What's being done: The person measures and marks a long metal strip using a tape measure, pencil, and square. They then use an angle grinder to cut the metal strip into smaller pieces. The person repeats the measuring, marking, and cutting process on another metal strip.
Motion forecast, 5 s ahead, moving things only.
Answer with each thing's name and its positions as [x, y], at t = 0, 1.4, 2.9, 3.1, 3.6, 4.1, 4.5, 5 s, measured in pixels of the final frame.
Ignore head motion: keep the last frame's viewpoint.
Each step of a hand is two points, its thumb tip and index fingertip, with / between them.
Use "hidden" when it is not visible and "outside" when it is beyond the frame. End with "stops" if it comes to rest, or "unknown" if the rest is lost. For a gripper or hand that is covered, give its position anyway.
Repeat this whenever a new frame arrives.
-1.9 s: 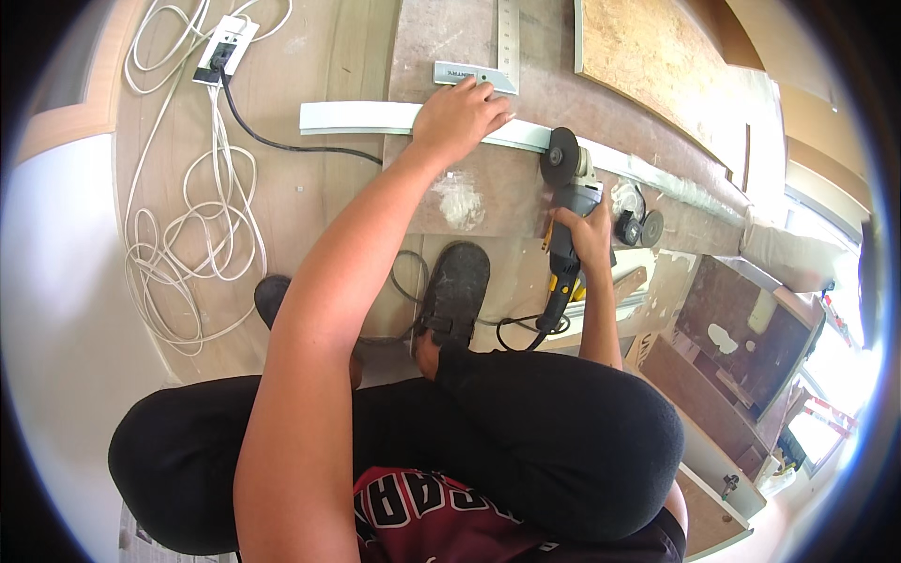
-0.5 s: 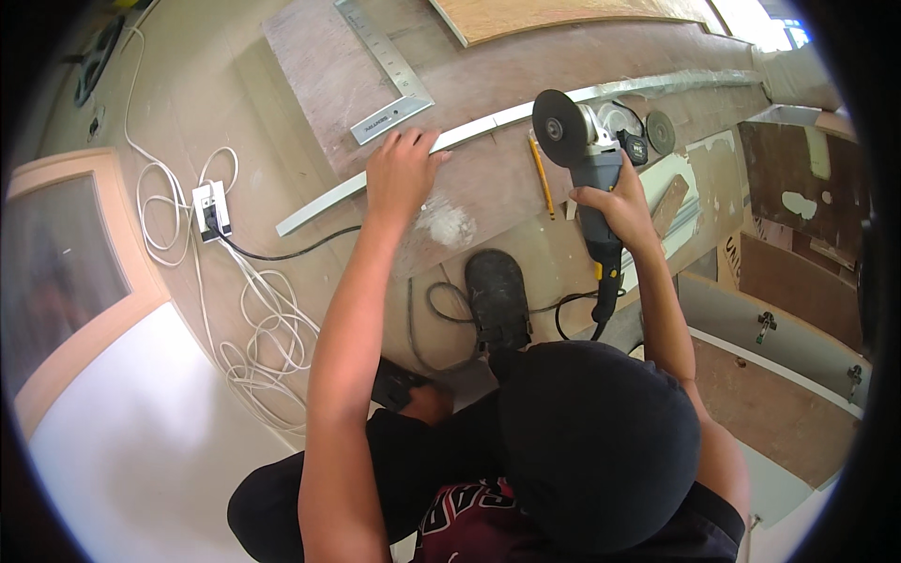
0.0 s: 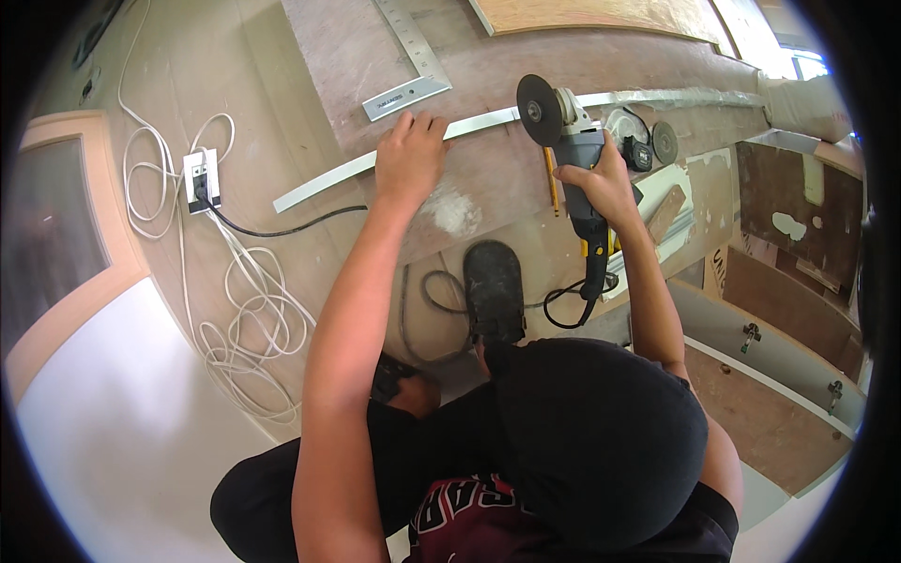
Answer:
angle grinder: [579, 158] [565, 158] [562, 160] [560, 151] [555, 140] [556, 145] [557, 145] [553, 137]
long metal strip: [507, 115] [494, 120] [489, 127] stops
left hand: [448, 146]/[440, 129] [441, 148]/[434, 135] [433, 155]/[427, 142] [426, 151]/[429, 143] stops
right hand: [559, 171]/[582, 134] [546, 172]/[567, 140] [547, 175]/[564, 138] [544, 167]/[562, 131] [539, 156]/[558, 124] [540, 161]/[560, 128] [541, 163]/[561, 130] [536, 153]/[557, 123]

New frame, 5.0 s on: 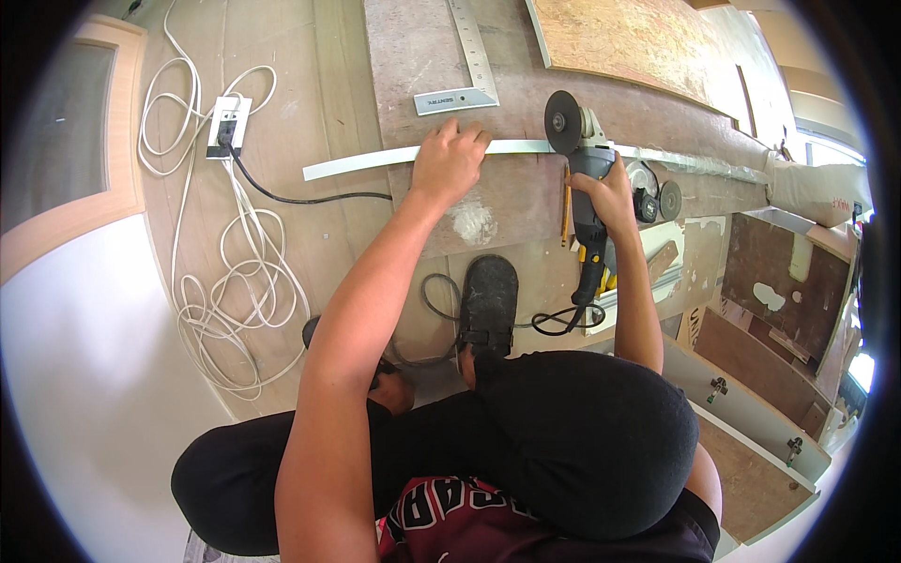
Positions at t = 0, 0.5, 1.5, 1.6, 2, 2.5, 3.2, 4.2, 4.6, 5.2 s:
angle grinder: [588, 169] [590, 180] [590, 169] [589, 169] [590, 175] [593, 184] [592, 177] [587, 170] [628, 183] [634, 208]
long metal strip: [535, 146] [534, 146] [536, 146] [536, 146] [535, 146] [536, 147] [536, 146] [532, 146] [569, 158] [581, 160]
left hand: [472, 153]/[480, 145] [476, 154]/[477, 145] [471, 153]/[480, 146] [471, 153]/[480, 146] [472, 154]/[477, 145] [475, 154]/[479, 144] [474, 154]/[479, 145] [469, 154]/[475, 146] [490, 174]/[496, 145] [492, 177]/[496, 146]
right hand: [572, 179]/[593, 158] [573, 191]/[594, 168] [572, 179]/[593, 158] [572, 180]/[593, 159] [574, 187]/[594, 164] [575, 199]/[596, 172] [577, 188]/[596, 164] [573, 181]/[593, 159] [614, 183]/[626, 164] [621, 210]/[633, 191]

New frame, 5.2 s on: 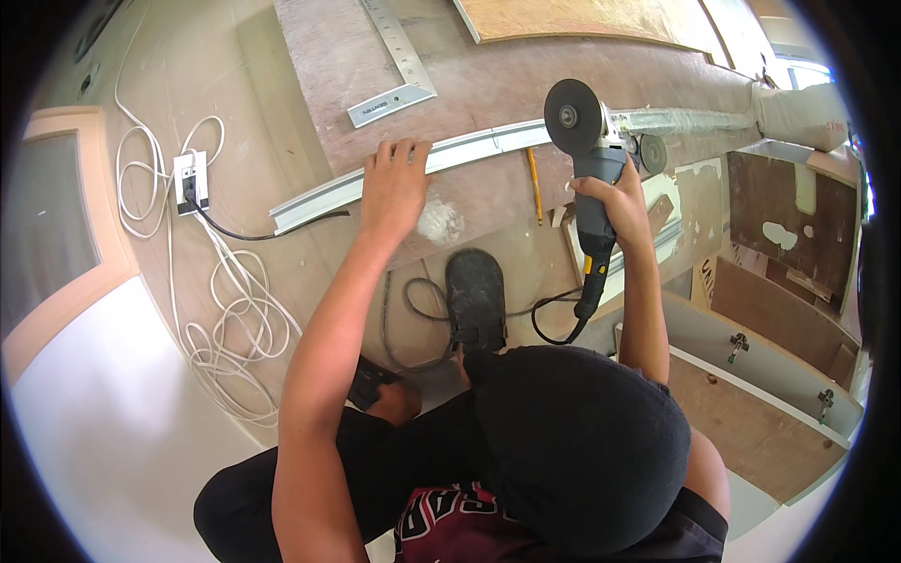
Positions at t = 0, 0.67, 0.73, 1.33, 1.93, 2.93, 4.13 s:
angle grinder: [594, 176] [593, 186] [592, 186] [575, 188] [558, 190] [554, 190] [547, 187]
long metal strip: [524, 135] [517, 137] [517, 136] [503, 136] [492, 140] stops
right hand: [577, 182]/[592, 156] [576, 193]/[592, 162] [574, 194]/[590, 161] [557, 200]/[575, 161] [538, 202]/[559, 168] [536, 202]/[555, 166] [530, 202]/[549, 169]

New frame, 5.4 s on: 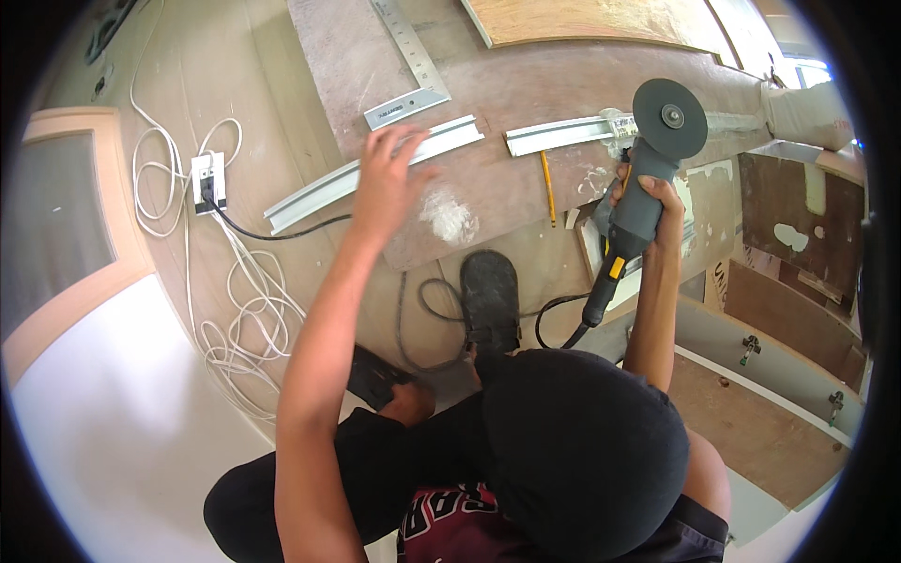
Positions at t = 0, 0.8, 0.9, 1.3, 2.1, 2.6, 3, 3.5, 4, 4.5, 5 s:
angle grinder: [642, 194] [644, 195] [646, 198] [649, 247] [616, 377] [615, 369] [616, 366] [614, 368] [606, 350] stops
short metal strip: [369, 169] [396, 158] [396, 158] [396, 158] [381, 165] [433, 145] [465, 140] [473, 144] [447, 128] [512, 128] [398, 119]
black tape measure: [643, 168] [643, 168] [643, 168] [643, 168] [643, 168] [643, 168] [643, 168] [643, 168] [643, 168] [638, 154] [471, 219]
left hand: [448, 175]/[436, 136] [646, 283]/[625, 216] [642, 286]/[620, 215] [581, 309]/[590, 265] [304, 246]/[288, 201] [351, 200]/[333, 163] [383, 196]/[358, 146] [408, 203]/[389, 158] [391, 198]/[365, 153] [435, 153]/[429, 126] [441, 191]/[441, 184]
right hand: [645, 181]/[628, 156] [674, 192]/[646, 153] [672, 194]/[650, 162] [642, 257]/[651, 238] [600, 372]/[606, 376] [601, 366]/[608, 370] [607, 362]/[614, 371] [616, 364]/[618, 378] [611, 347]/[618, 362] [649, 169]/[670, 143] [460, 237]/[463, 187]

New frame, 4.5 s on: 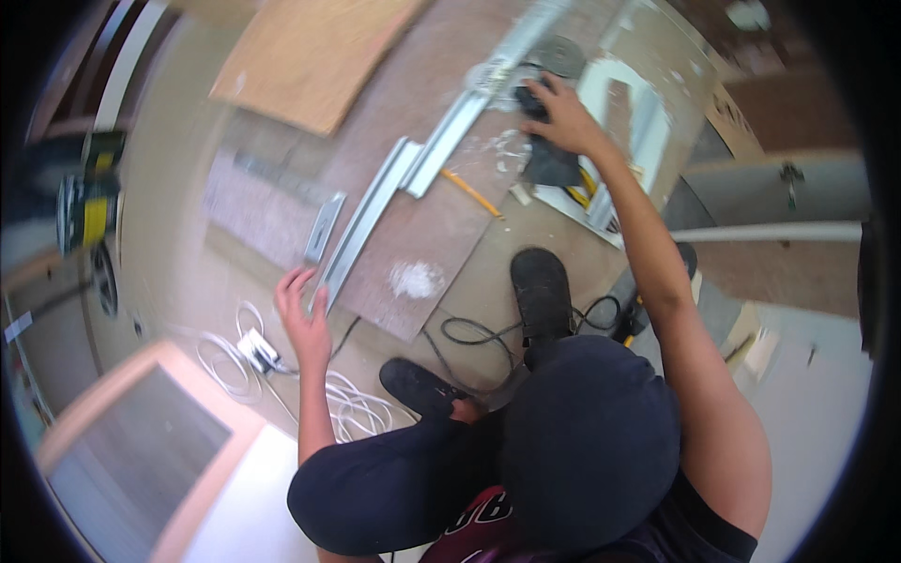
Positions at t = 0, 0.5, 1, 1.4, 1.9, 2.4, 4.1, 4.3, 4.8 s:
short metal strip: [363, 221] [271, 311] [271, 311] [302, 269] [291, 275] [289, 274] [315, 200] [321, 192] [330, 183]
black tape measure: [534, 99] [384, 305] [413, 203] [426, 120] [420, 114] [418, 92] [423, 97] [417, 93] [416, 89]
left hand: [323, 290]/[308, 273] [331, 326]/[336, 313] [285, 328]/[297, 326] [289, 308]/[297, 309] [305, 322]/[288, 305] [286, 314]/[303, 313] [316, 267]/[305, 248] stops
right hand: [531, 123]/[531, 79] [360, 347]/[343, 311] [397, 245]/[364, 221] [429, 139]/[404, 130] [418, 135]/[387, 126] [413, 122]/[378, 114] [435, 112]/[412, 104] [426, 112]/[405, 107] [423, 105]/[403, 99]

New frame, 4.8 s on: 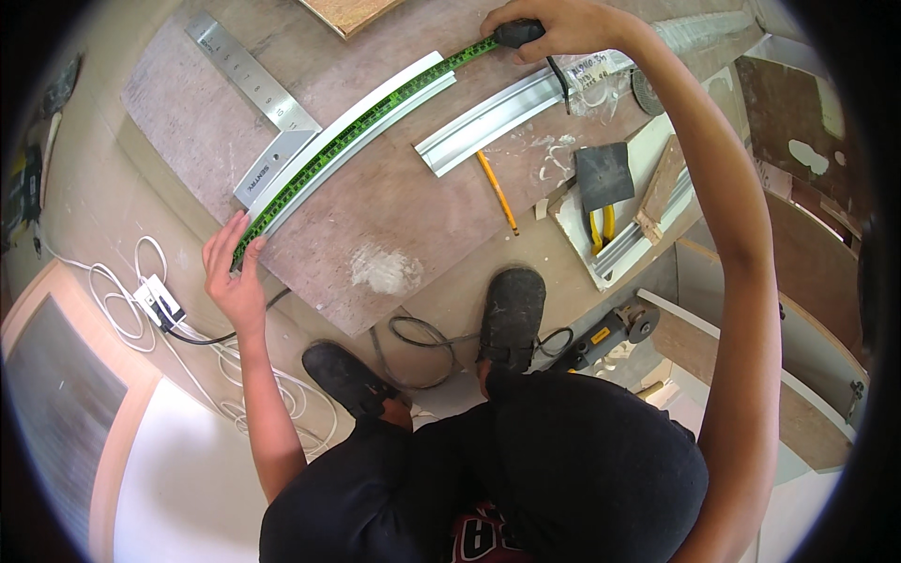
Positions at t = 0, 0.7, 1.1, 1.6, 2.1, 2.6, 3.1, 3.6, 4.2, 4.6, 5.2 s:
short metal strip: [341, 141] [339, 141] [339, 138] [331, 139] [339, 138] [257, 212] [267, 231] [208, 318] [190, 64] [217, 140] [527, 46]
black tape measure: [518, 32] [518, 34] [517, 34] [521, 35] [516, 32] [526, 76] [422, 304] [402, 268] stops
left hand: [259, 238]/[243, 217] [221, 252]/[216, 245] [221, 246]/[220, 241] [213, 260]/[215, 242] [216, 262]/[215, 244] [199, 343]/[185, 321] [218, 336]/[185, 317] [137, 415]/[97, 387] [48, 237]/[82, 80] unknown
right hand: [522, 60]/[487, 35] [521, 64]/[489, 33] [519, 63]/[487, 36] [518, 64]/[488, 33] [514, 61]/[483, 31] [487, 114]/[421, 44] [381, 386]/[369, 353] [462, 429]/[478, 384] [502, 511]/[482, 496] [480, 505]/[461, 515] [503, 437]/[500, 414]

